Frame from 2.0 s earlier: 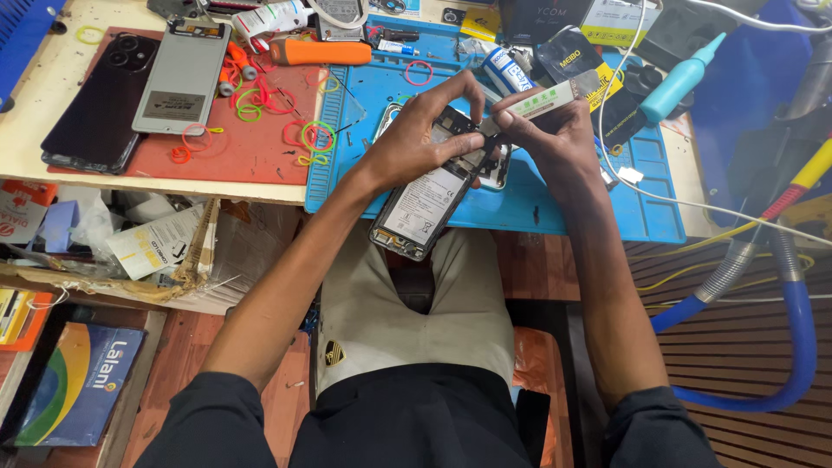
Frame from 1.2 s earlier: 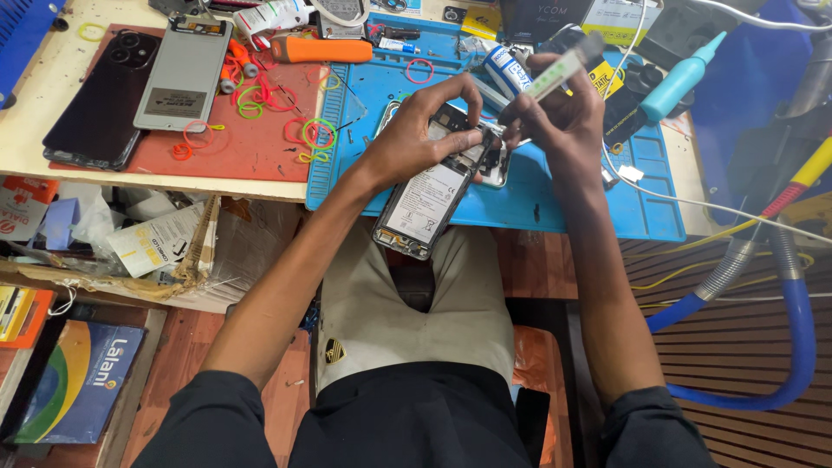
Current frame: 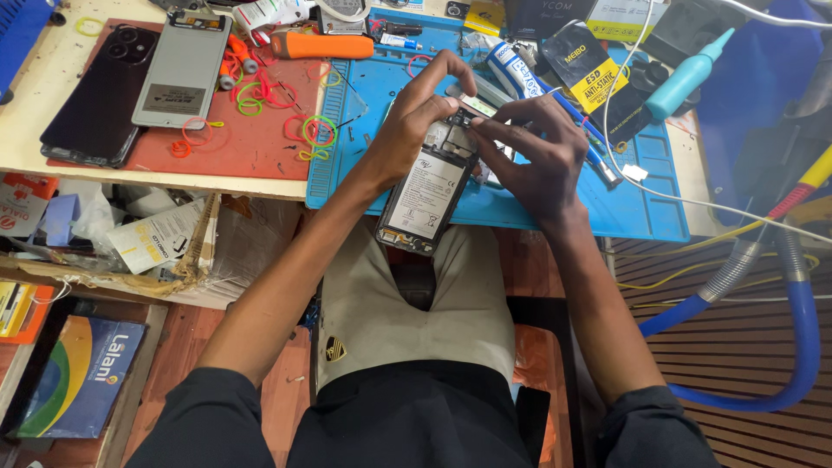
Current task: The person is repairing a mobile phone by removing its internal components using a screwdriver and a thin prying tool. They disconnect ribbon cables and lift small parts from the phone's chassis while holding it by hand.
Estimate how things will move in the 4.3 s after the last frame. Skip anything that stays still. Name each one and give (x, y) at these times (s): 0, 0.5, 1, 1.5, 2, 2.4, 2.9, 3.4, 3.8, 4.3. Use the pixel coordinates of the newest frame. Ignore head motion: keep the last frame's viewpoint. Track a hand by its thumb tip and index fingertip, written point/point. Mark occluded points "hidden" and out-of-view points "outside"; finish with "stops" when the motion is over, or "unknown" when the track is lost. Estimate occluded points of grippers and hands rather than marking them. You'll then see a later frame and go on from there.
opened phone chassis with white battery: (430, 183) (430, 185) (430, 186) (427, 186) (428, 186) (427, 186) (424, 187) (425, 178) stops
left hand: (455, 100)/(461, 95) (454, 112)/(468, 90) (456, 106)/(467, 88) (459, 102)/(471, 94) (461, 104)/(472, 109) (460, 102)/(471, 118) (458, 103)/(470, 121) (452, 98)/(475, 94) (436, 87)/(454, 60) (440, 95)/(454, 73)
right hand: (475, 133)/(478, 121) (480, 127)/(488, 119) (482, 129)/(488, 119) (484, 131)/(493, 119) (485, 133)/(496, 120) (483, 132)/(494, 119) (484, 134)/(494, 119) (503, 112)/(506, 109) (501, 118)/(503, 121) (483, 132)/(490, 124)

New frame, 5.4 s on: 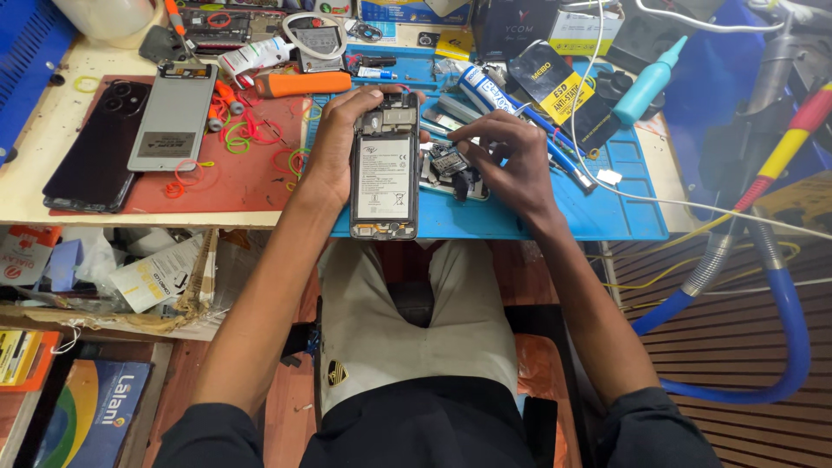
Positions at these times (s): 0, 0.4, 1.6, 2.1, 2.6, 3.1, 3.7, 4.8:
opened phone chassis with white battery: (385, 166) (382, 167) (425, 172) stops
left hand: (377, 94)/(400, 92) (366, 90)/(409, 81) (410, 59)/(465, 98) (398, 58)/(455, 96) (404, 58)/(460, 97) (404, 59)/(461, 97) (409, 57)/(462, 93) (402, 63)/(456, 94)
right hand: (462, 150)/(453, 134) (456, 160)/(452, 150) (476, 127)/(471, 130) (458, 111)/(461, 125) (460, 118)/(466, 130) (460, 116)/(465, 130) (464, 114)/(472, 131) (457, 115)/(462, 132)

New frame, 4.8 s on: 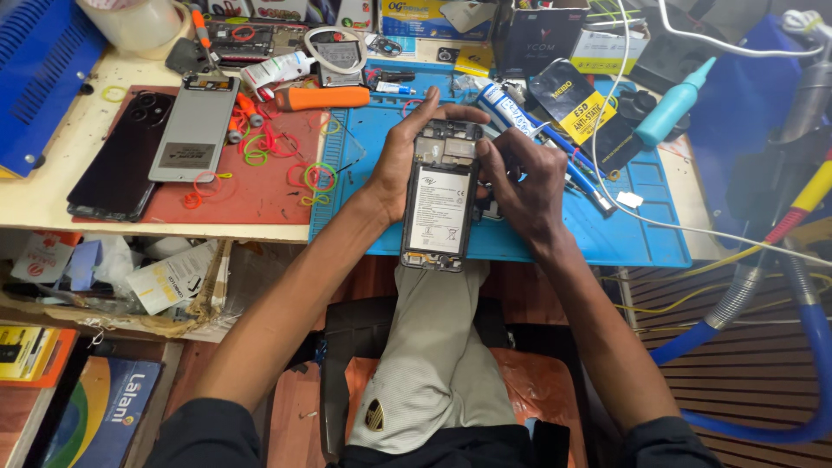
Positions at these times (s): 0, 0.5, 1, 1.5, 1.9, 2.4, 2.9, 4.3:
opened phone chassis with white battery: (442, 195) (440, 196) (443, 195) (439, 180) (440, 181) (438, 222) (462, 96) (416, 127)
left hand: (430, 89)/(482, 121) (417, 85)/(486, 122) (411, 84)/(489, 123) (388, 74)/(470, 91) (402, 63)/(478, 86) (463, 92)/(515, 136) (298, 45)/(441, 53) (450, 152)/(455, 105)
right hand: (482, 141)/(487, 156) (481, 144)/(488, 157) (485, 143)/(490, 156) (488, 143)/(484, 160) (517, 128)/(515, 143) (485, 157)/(477, 130) (544, 108)/(527, 79) (505, 154)/(503, 146)

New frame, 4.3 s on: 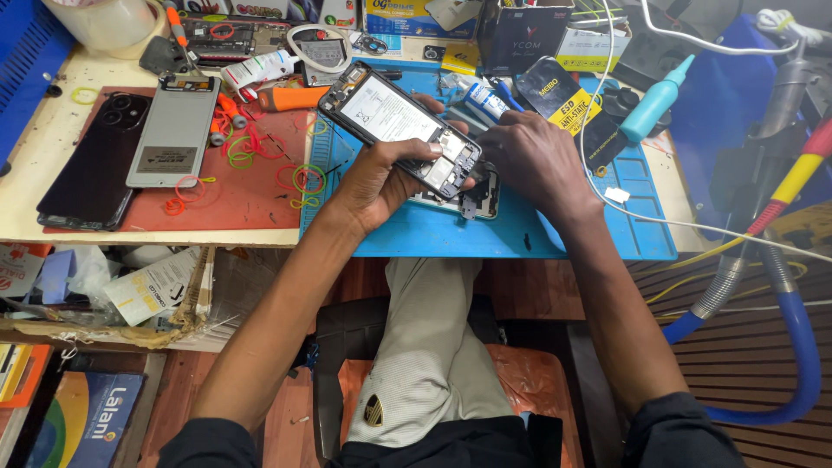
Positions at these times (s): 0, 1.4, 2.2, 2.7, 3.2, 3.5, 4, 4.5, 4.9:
flat metal prying tool with green label: (471, 122) (547, 96) (515, 159) (504, 178) (502, 178) (502, 178) (494, 182) stops
left hand: (434, 153)/(437, 105) (443, 134)/(445, 93) (444, 146)/(439, 105) stops
right hand: (489, 152)/(487, 144) (524, 98)/(530, 92) (473, 150)/(480, 126) (467, 159)/(461, 149) (468, 161)/(461, 149) (467, 163)/(460, 152) (470, 163)/(457, 151) (469, 168)/(450, 158) (464, 171)/(450, 159)

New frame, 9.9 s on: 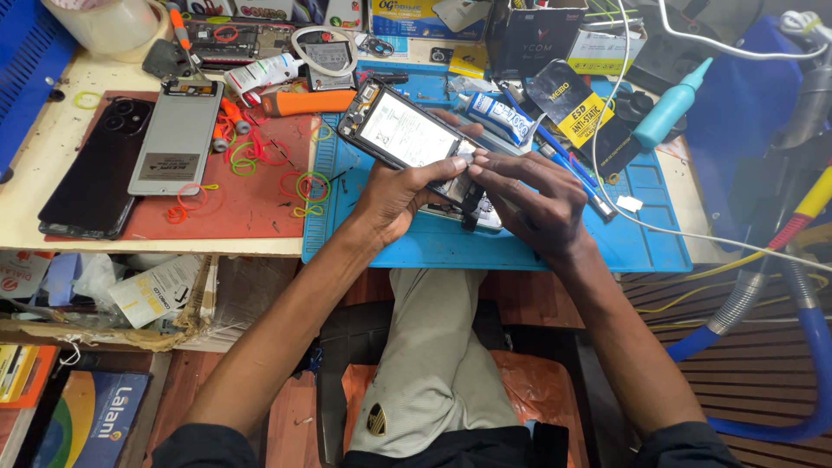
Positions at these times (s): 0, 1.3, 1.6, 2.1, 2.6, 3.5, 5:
opened phone chassis with white battery: (412, 143) (413, 142) (413, 143) (413, 142) (412, 141) (413, 140) (397, 113)
flat metal prying tool with green label: (510, 202) (510, 203) (508, 214) (513, 206) (511, 207) (517, 195) (528, 180)
left hand: (460, 165)/(455, 120) (461, 165)/(453, 123) (459, 167)/(454, 126) (462, 166)/(457, 118) (464, 165)/(456, 116) (460, 162)/(459, 116) (447, 151)/(438, 98)
right hand: (483, 179)/(471, 167) (479, 181)/(465, 171) (487, 184)/(464, 178) (485, 181)/(475, 174) (482, 183)/(473, 178) (487, 173)/(471, 167) (532, 183)/(503, 154)

